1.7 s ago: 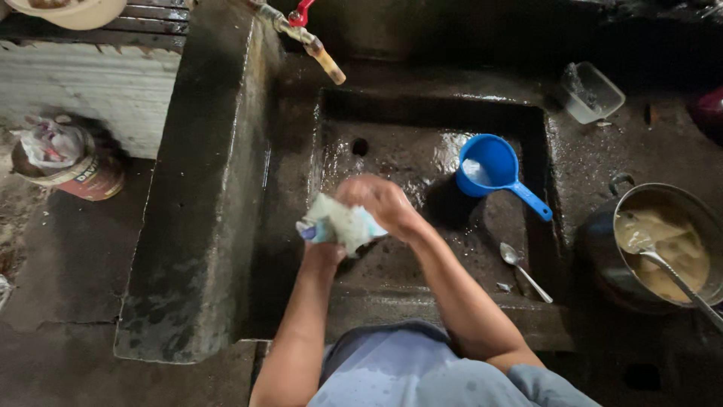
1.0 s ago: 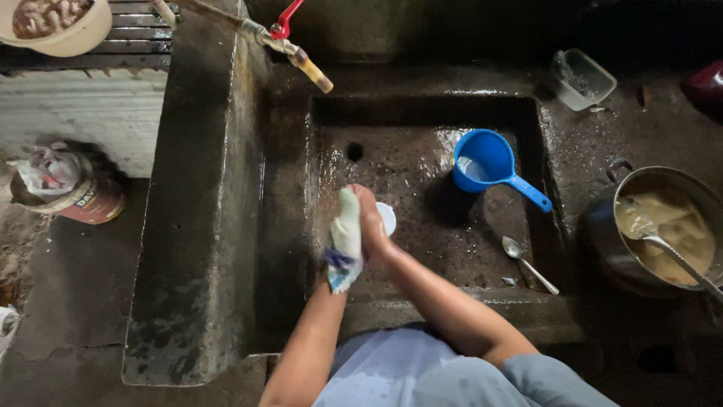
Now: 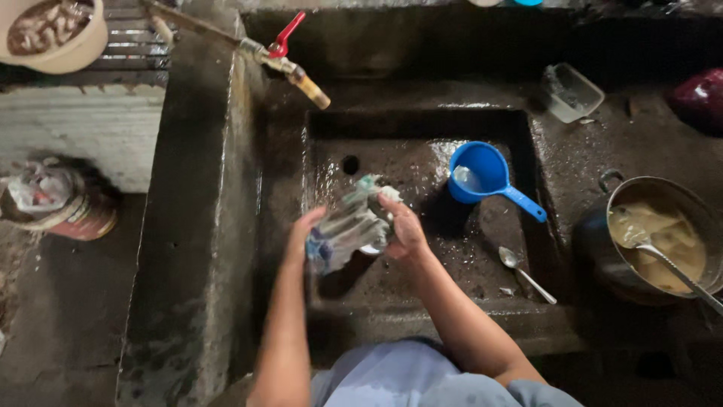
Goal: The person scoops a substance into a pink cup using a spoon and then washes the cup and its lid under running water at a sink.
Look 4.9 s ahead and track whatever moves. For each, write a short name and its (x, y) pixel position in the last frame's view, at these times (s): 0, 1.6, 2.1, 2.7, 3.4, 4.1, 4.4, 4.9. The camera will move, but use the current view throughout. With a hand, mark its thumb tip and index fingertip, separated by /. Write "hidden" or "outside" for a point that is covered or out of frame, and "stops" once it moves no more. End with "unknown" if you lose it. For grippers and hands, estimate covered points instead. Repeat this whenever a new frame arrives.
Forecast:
white and teal dishcloth: (350, 224) hidden (366, 220) (351, 235) (329, 234) (353, 253) (341, 256) (336, 242)
left hand: (313, 200)/(306, 202) (368, 223)/(377, 215) (361, 233)/(377, 225) (339, 218)/(346, 213) (317, 230)/(330, 215) (345, 226)/(367, 221) (342, 225)/(361, 225) (350, 222)/(365, 218)
right hand: (383, 190)/(366, 193) (353, 207)/(358, 187) (370, 203)/(361, 200) (365, 206)/(369, 192) (367, 222)/(377, 215) (355, 219)/(356, 215) (362, 236)/(355, 201) (357, 231)/(348, 209)

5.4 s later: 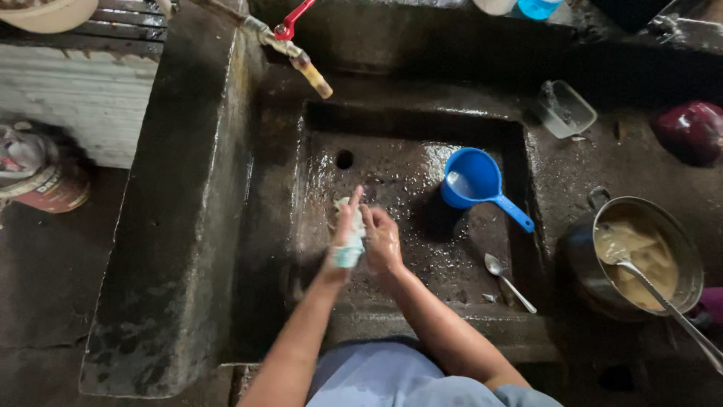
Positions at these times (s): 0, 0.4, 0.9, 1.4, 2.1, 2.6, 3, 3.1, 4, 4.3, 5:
pink cup with white lid: (372, 230) (372, 230) (372, 230) (372, 230) hidden hidden hidden hidden (501, 285) (506, 286) (429, 255)
white and teal dishcloth: (349, 235) (339, 231) (343, 237) (361, 225) (357, 221) (358, 219) (365, 223) (366, 226) (399, 233) (387, 229) (397, 227)
left hand: (341, 203)/(355, 186) (326, 205)/(336, 195) (337, 207)/(341, 206) (344, 214)/(350, 209) (334, 210)/(345, 208) (346, 218)/(347, 211) (346, 216)/(349, 210) (348, 214)/(348, 208) (385, 231)/(372, 211) (380, 228)/(382, 212) (350, 221)/(333, 208)
right hand: (359, 206)/(350, 216) (350, 227)/(344, 236) (370, 222)/(371, 217) (383, 211)/(378, 206) (350, 248)/(349, 216) (366, 215)/(369, 204) (367, 226)/(373, 212) (378, 236)/(382, 217) (407, 208)/(395, 195) (382, 241)/(403, 210) (399, 225)/(388, 206)

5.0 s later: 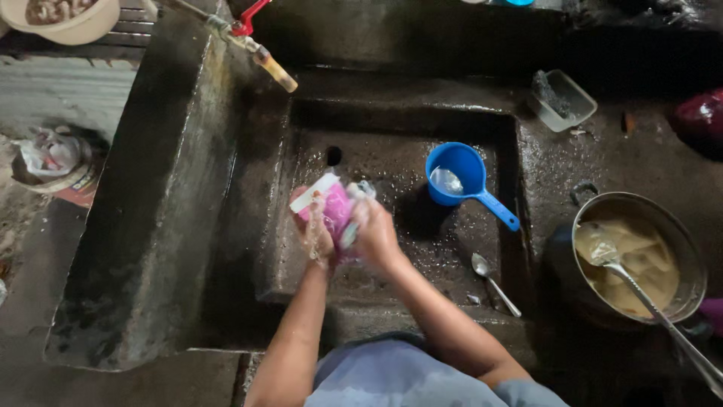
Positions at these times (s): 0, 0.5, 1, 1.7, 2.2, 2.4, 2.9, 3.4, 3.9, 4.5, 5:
pink cup with white lid: (332, 217) (333, 217) (332, 214) (341, 219) (338, 217) (341, 222) (321, 207) (325, 224) (340, 244) (342, 247) (352, 247)
white and teal dishcloth: (357, 209) (353, 189) (356, 186) (353, 224) (360, 200) (360, 217) (344, 224) (371, 189) (342, 195) (336, 203) (356, 182)
left hand: (315, 204)/(301, 193) (336, 202)/(315, 192) (346, 198)/(326, 175) (316, 196)/(325, 181) (337, 193)/(318, 177) (323, 199)/(346, 188) (318, 212)/(308, 185) (319, 217)/(305, 190) (355, 220)/(326, 192) (360, 227)/(332, 202) (344, 213)/(336, 198)
right hand: (357, 206)/(349, 189) (350, 196)/(350, 185) (352, 199)/(352, 182) (364, 182)/(350, 194) (362, 184)/(355, 190) (364, 182)/(346, 203) (317, 241)/(324, 225) (364, 184)/(355, 184) (334, 203)/(332, 196) (331, 204)/(332, 192) (356, 168)/(353, 174)

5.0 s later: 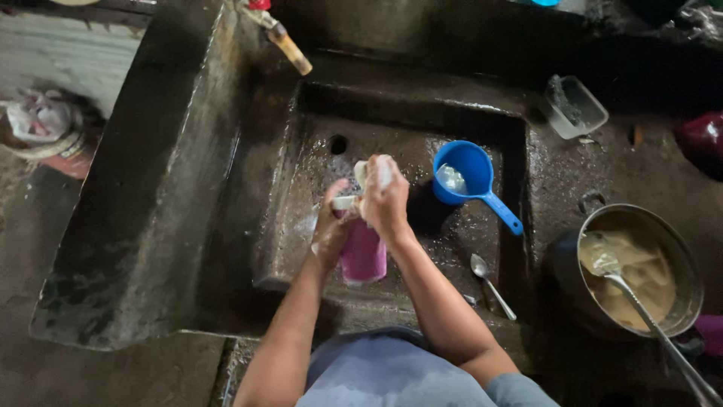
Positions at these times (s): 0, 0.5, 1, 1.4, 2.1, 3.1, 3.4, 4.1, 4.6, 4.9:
pink cup with white lid: (360, 240) (349, 230) (349, 237) (357, 225) (338, 210) (348, 220) (334, 213) (321, 217) (330, 230) (335, 226)
white and teal dishcloth: (371, 174) (382, 172) (367, 187) (371, 193) hidden (366, 196) (363, 225) (414, 249) (483, 263) (428, 257)
left hand: (356, 204)/(348, 188) (337, 197)/(343, 195) (344, 204)/(341, 191) (346, 192)/(339, 183) (371, 223)/(314, 201) (381, 226)/(346, 195) (319, 209)/(322, 183) (331, 211)/(289, 203) (345, 237)/(322, 220) (361, 247)/(344, 197)
right hand: (372, 160)/(368, 166) (385, 176)/(375, 173) (357, 184)/(357, 175) (380, 167)/(366, 177) (358, 210)/(342, 205) (358, 195)/(358, 186) (346, 225)/(336, 221) (410, 256)/(403, 247) (471, 266)/(476, 266) (422, 259)/(432, 270)

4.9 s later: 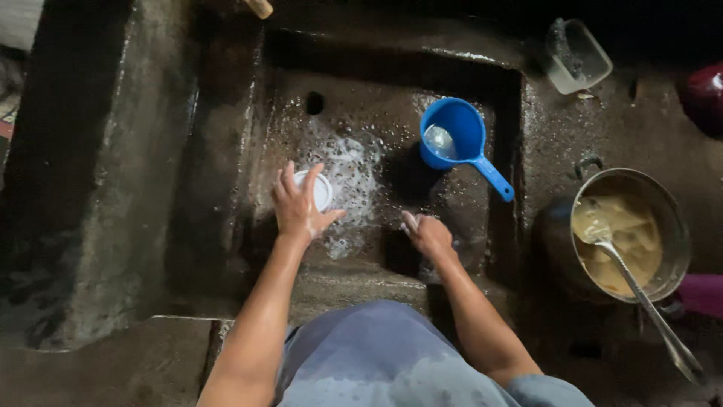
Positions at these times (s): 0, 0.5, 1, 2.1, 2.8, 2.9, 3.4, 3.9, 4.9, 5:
pink cup with white lid: (312, 192) (316, 193) (308, 202) (314, 197) (304, 171) (304, 171) (304, 171) (310, 126) (323, 90) (301, 93)
white and teal dishcloth: (410, 223) (302, 180) (277, 172) (344, 194) (413, 177) (470, 123) (466, 54) stops
left hand: (339, 215)/(317, 162) (302, 186)/(282, 181) (269, 195)/(261, 191) (316, 200)/(288, 176) (290, 90)/(279, 75) (245, 21)/(233, 4) outside outside (282, 62)/(296, 61) (291, 59)/(299, 60)
right hand: (404, 223)/(415, 234) (314, 200)/(310, 187) (286, 185)/(278, 179) (333, 177)/(324, 186) (427, 159)/(411, 170) (487, 110)/(468, 115) (284, 185)/(274, 139) (290, 80)/(285, 81) (275, 65)/(268, 38) (286, 82)/(285, 45)

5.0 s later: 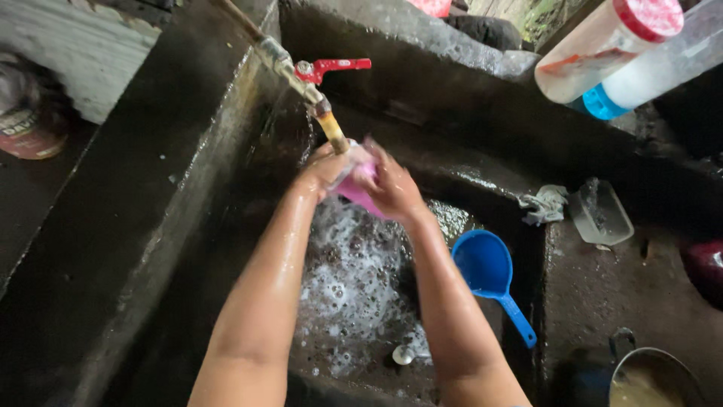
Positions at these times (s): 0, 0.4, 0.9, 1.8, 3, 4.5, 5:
pink cup with white lid: (358, 181) (353, 177) (347, 170) (346, 189) (342, 203) (357, 201) (404, 276)
red faucet lever: (337, 66) (337, 66) (337, 66) (337, 66) (337, 66) (368, 75) hidden
left hand: (362, 152)/(365, 150) (359, 154)/(362, 156) (312, 137)/(353, 143) (344, 161)/(362, 167) (311, 167)/(349, 167) (377, 87)/(368, 83) (360, 58)/(364, 29)
right hand: (356, 178)/(366, 143) (352, 184)/(366, 150) (330, 150)/(361, 128) (354, 172)/(367, 147) (339, 159)/(347, 137) (339, 227)/(371, 185) (398, 320)/(430, 267)

